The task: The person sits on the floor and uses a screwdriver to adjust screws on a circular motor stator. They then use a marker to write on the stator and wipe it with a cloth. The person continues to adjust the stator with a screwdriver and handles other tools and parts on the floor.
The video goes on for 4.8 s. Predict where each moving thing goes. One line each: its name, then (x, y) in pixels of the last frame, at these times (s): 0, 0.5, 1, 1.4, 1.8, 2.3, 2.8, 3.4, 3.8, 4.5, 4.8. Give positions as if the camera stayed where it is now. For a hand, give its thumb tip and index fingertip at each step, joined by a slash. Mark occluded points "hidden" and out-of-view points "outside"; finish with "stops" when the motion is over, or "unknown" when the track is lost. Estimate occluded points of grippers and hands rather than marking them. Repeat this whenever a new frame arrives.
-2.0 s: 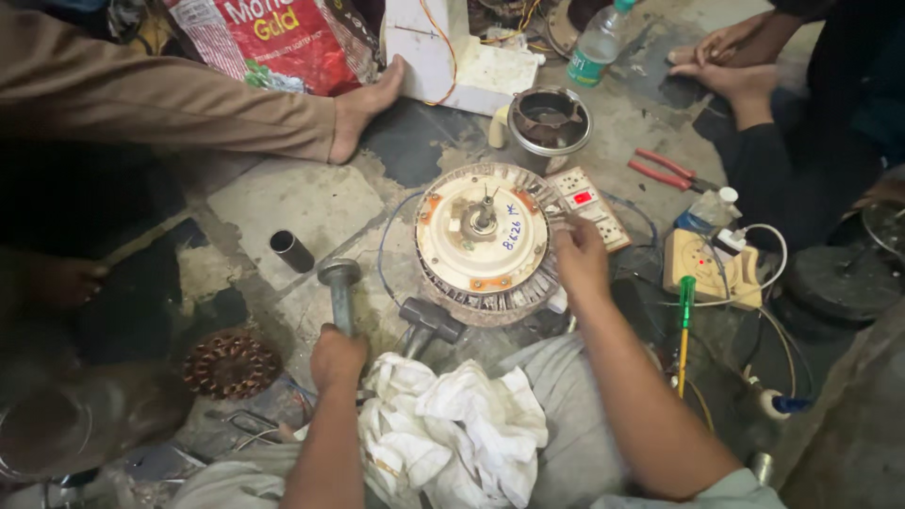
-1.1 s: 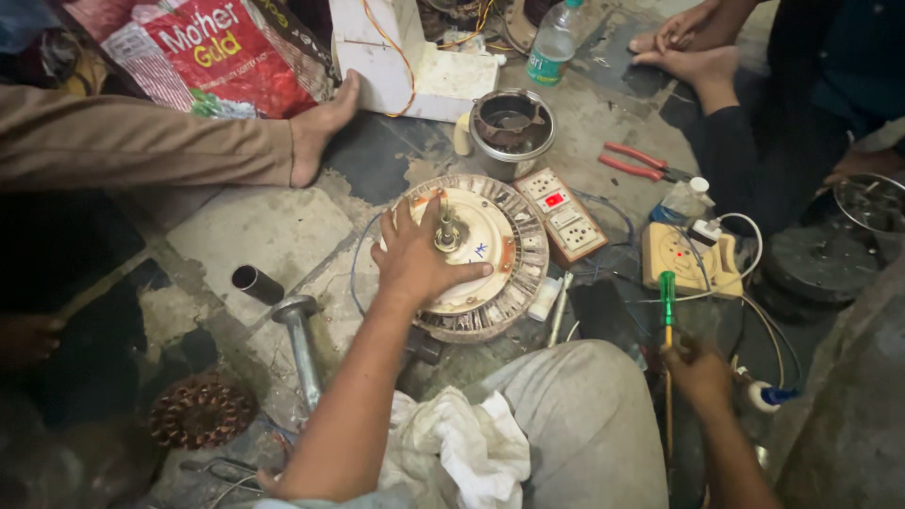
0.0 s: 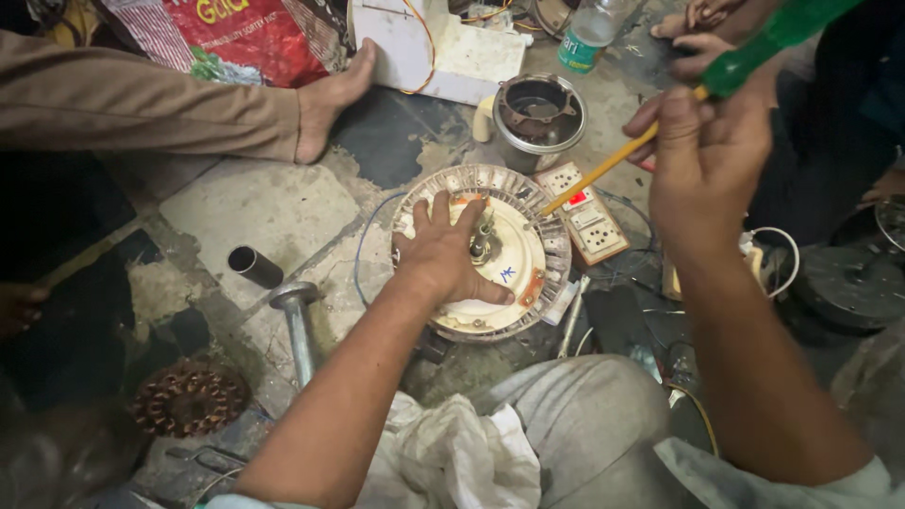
long screwdriver with green handle and yellow shaft: (679, 110) (657, 112) (641, 114) (624, 106) (624, 107) (623, 106) (748, 106) (711, 152) (709, 157) (689, 170) (668, 173)
left hand: (503, 311)/(478, 198) (502, 313)/(476, 199) (502, 313)/(476, 200) (501, 314)/(476, 201) (501, 313)/(475, 200) (503, 313)/(476, 202) (499, 277)/(443, 210) (510, 241)/(474, 235) (521, 254)/(455, 198) (526, 256)/(452, 202) (529, 256)/(453, 202)
right hand: (675, 88)/(693, 63) (647, 97)/(658, 73) (607, 121)/(605, 107) (588, 127)/(604, 113) (585, 134)/(602, 124) (580, 144)/(589, 124) (679, 118)/(701, 82) (645, 189)/(659, 150) (648, 188)/(659, 146) (624, 198)/(637, 180) (603, 216)/(607, 195)

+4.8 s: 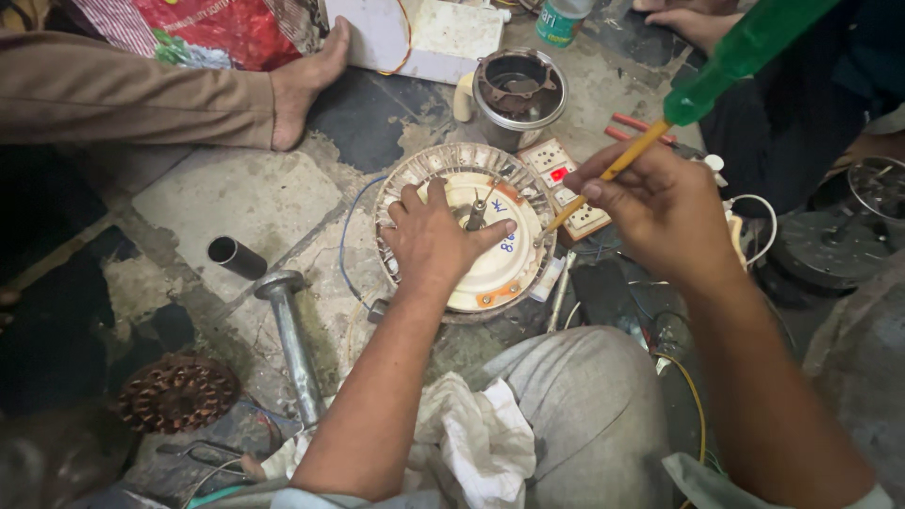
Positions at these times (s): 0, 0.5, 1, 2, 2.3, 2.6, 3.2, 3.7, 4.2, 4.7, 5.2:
long screwdriver with green handle and yellow shaft: (645, 141) (658, 127) (648, 112) (641, 118) (748, 139) (591, 192) (568, 192) stops
left hand: (513, 236)/(434, 185) (512, 234)/(436, 184) (513, 233)/(436, 187) (512, 230)/(440, 186) (485, 209)/(473, 180) (496, 211)/(464, 207) (488, 207)/(465, 198) (486, 204)/(462, 203) (470, 213)/(471, 189) (482, 212)/(459, 177) (485, 212)/(461, 202)
right hand: (583, 190)/(587, 168) (591, 183)/(598, 163) (580, 186)/(581, 163) (569, 185)/(578, 172) (632, 170)/(638, 161) (563, 213)/(558, 219) (546, 216)/(541, 220) (538, 221)/(541, 222) stops

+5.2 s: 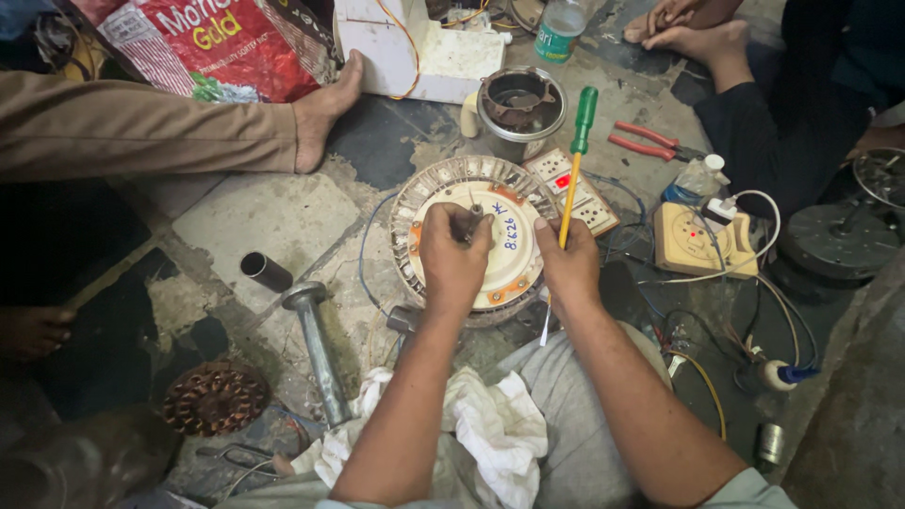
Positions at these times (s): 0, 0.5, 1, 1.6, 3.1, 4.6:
long screwdriver with green handle and yellow shaft: (570, 198) (583, 180) (746, 187) (704, 192) (663, 179) (660, 149)
left hand: (490, 221)/(467, 213) (499, 229)/(432, 198) (508, 233)/(449, 180) (509, 231)/(451, 181) (511, 232)/(452, 188) (511, 232)/(454, 190)
right hand: (540, 224)/(546, 226) (561, 200)/(555, 214) (647, 199)/(654, 184) (611, 224)/(626, 212) (580, 219)/(581, 194) (588, 213)/(586, 196)

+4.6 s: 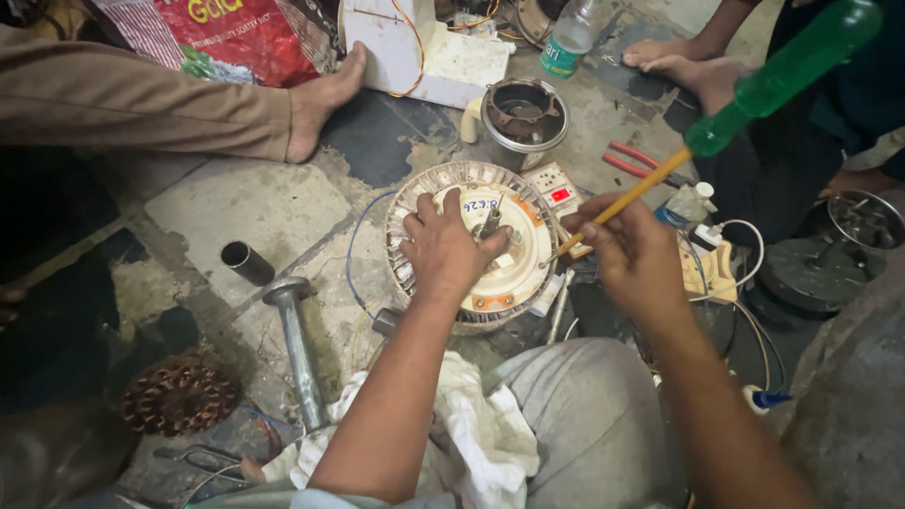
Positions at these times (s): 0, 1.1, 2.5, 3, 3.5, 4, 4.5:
long screwdriver with green handle and yellow shaft: (665, 170) (559, 171) (556, 173) (647, 205) (711, 212) (643, 180) (626, 161)
left hand: (507, 240)/(452, 193) (489, 228)/(491, 200) (503, 231)/(464, 189) (495, 235)/(431, 175) (490, 238)/(426, 183) (525, 265)/(532, 251) (529, 256)/(530, 248)
right hand: (589, 227)/(587, 210) (548, 218)/(552, 213) (545, 220)/(546, 218) (611, 211)/(625, 201) outside/(815, 125) (858, 83)/(728, 93) (697, 26)/(734, 4)

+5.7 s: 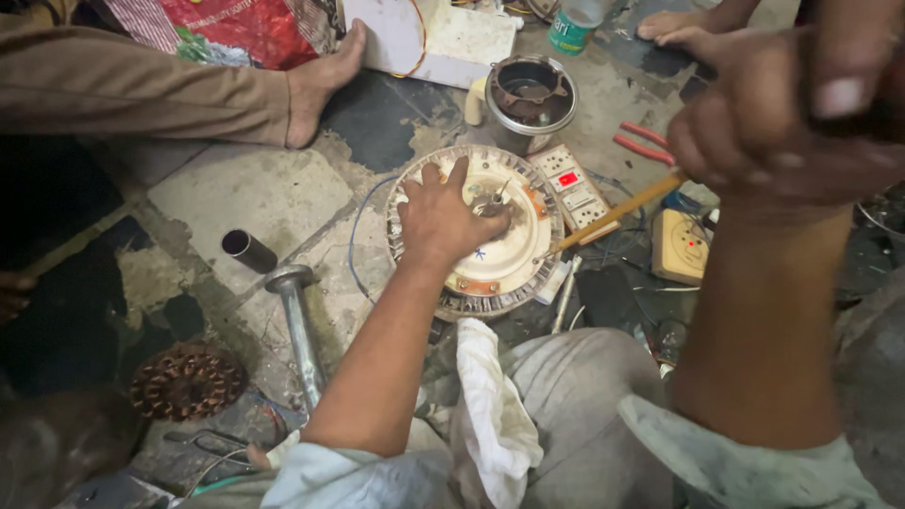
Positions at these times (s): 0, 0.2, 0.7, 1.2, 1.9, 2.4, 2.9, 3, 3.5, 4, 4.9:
long screwdriver with green handle and yellow shaft: (665, 187) (690, 189) (634, 183) (652, 170) (653, 198) (640, 168) (597, 204) (597, 172) (619, 165) (696, 153) (678, 195)
left hand: (507, 222)/(460, 158) (508, 221)/(461, 158) (507, 221)/(457, 160) (505, 224)/(454, 163) (505, 223)/(449, 162) (506, 224)/(451, 161) (506, 226)/(456, 160) (506, 225)/(457, 159) (498, 231)/(433, 182) (495, 214)/(460, 160) (491, 213)/(457, 174)
right hand: (866, 36)/(790, 89) (886, 23)/(791, 66) (826, 16)/(718, 66) (852, 2)/(768, 55) (743, 82)/(712, 123) (759, 30)/(712, 80) (700, 11)/outside outside (785, 50)/(681, 71) outside/(797, 93) outside/(816, 122)

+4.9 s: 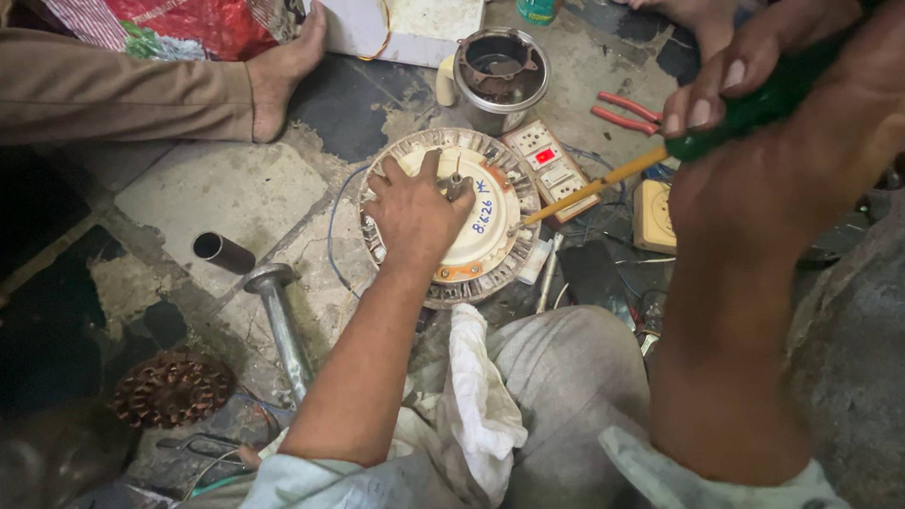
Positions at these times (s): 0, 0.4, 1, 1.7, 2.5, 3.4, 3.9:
long screwdriver with green handle and yellow shaft: (648, 160) (641, 193) (646, 233) (647, 234) (644, 164) (633, 164) (663, 146)
left hand: (470, 193)/(433, 155) (473, 196)/(433, 153) (475, 197)/(436, 153) (476, 198)/(435, 153) (475, 201)/(433, 155) (470, 200)/(431, 151) (468, 197)/(405, 157)
right hand: outside/(783, 73) outside/(794, 108) outside/(807, 207) (871, 284)/(784, 235) (884, 27)/(792, 44) outside (829, 67)/(771, 92)

